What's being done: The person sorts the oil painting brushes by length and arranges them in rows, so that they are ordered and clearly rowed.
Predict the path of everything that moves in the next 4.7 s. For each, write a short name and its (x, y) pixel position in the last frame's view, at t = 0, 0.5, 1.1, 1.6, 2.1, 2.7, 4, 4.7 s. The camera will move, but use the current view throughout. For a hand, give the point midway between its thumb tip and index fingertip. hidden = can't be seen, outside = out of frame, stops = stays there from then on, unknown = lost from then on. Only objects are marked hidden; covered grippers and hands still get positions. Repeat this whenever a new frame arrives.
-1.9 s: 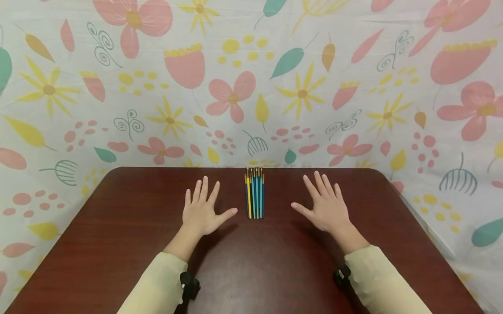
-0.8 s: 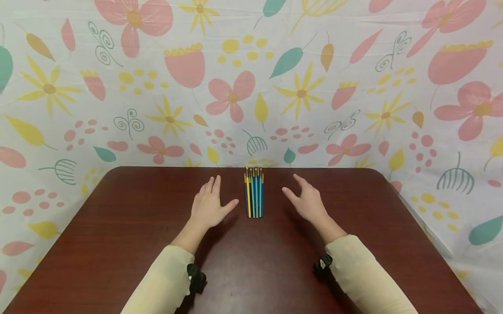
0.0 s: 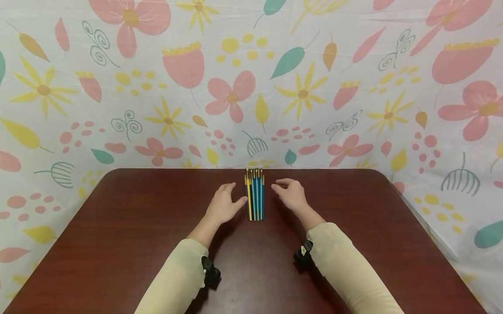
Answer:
left hand: (249, 190) (256, 191) (256, 194) stops

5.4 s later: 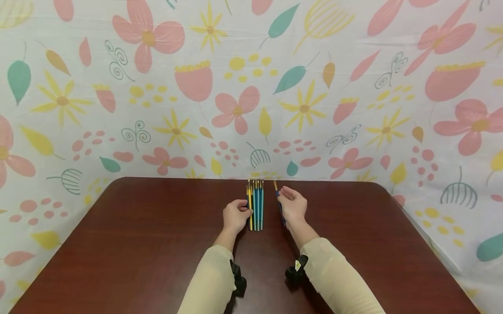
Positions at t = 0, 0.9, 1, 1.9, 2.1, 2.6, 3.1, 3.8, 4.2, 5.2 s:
dark blue paintbrush: (280, 203) (294, 203) (296, 204) (305, 202) stops
right hand: (289, 192) (302, 190) (304, 191) (314, 189) stops

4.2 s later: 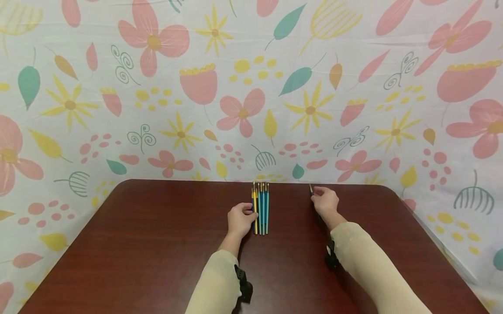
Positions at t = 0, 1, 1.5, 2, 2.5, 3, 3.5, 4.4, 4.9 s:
right hand: (322, 191) (323, 191) (323, 188) (316, 186) (303, 190) (292, 191) (284, 193) (278, 194) (277, 195)

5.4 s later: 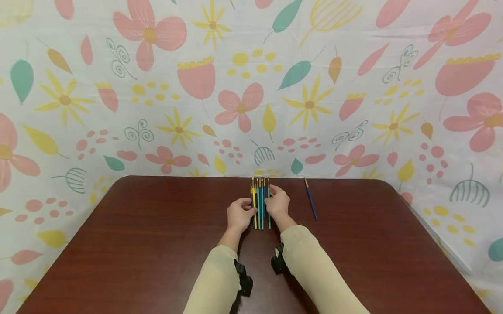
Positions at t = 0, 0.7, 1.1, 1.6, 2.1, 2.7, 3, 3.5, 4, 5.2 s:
long mint green paintbrush: (269, 203) (273, 203) (277, 203) (283, 207) (292, 211) (302, 216) (307, 220) (319, 232) (327, 242) (333, 260)
right hand: (277, 190) (281, 190) (285, 190) (292, 194) (300, 197) (311, 203) (316, 206) (327, 216) (334, 226) (339, 243)

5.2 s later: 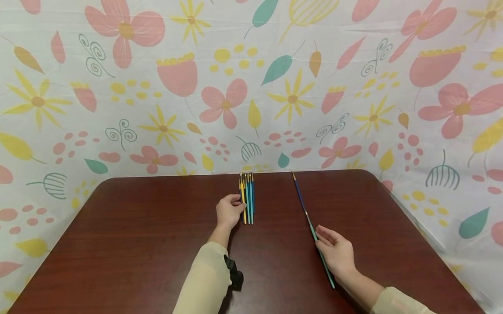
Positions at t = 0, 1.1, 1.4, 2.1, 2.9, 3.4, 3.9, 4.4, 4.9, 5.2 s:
right hand: (326, 233) (324, 235) (324, 235) (328, 218) (309, 198) (298, 187) (284, 178) (276, 170) (265, 169) (265, 169)

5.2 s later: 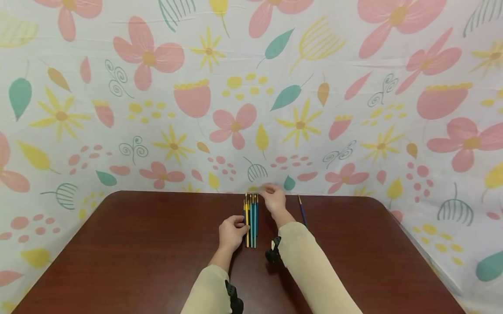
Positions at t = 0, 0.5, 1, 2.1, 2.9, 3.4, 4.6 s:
blue paintbrush: (257, 220) (257, 220) (257, 220) (256, 217) (267, 223) (269, 225) (275, 227)
right hand: (270, 188) (269, 188) (268, 190) (269, 195) (276, 198) (279, 199) (284, 197)

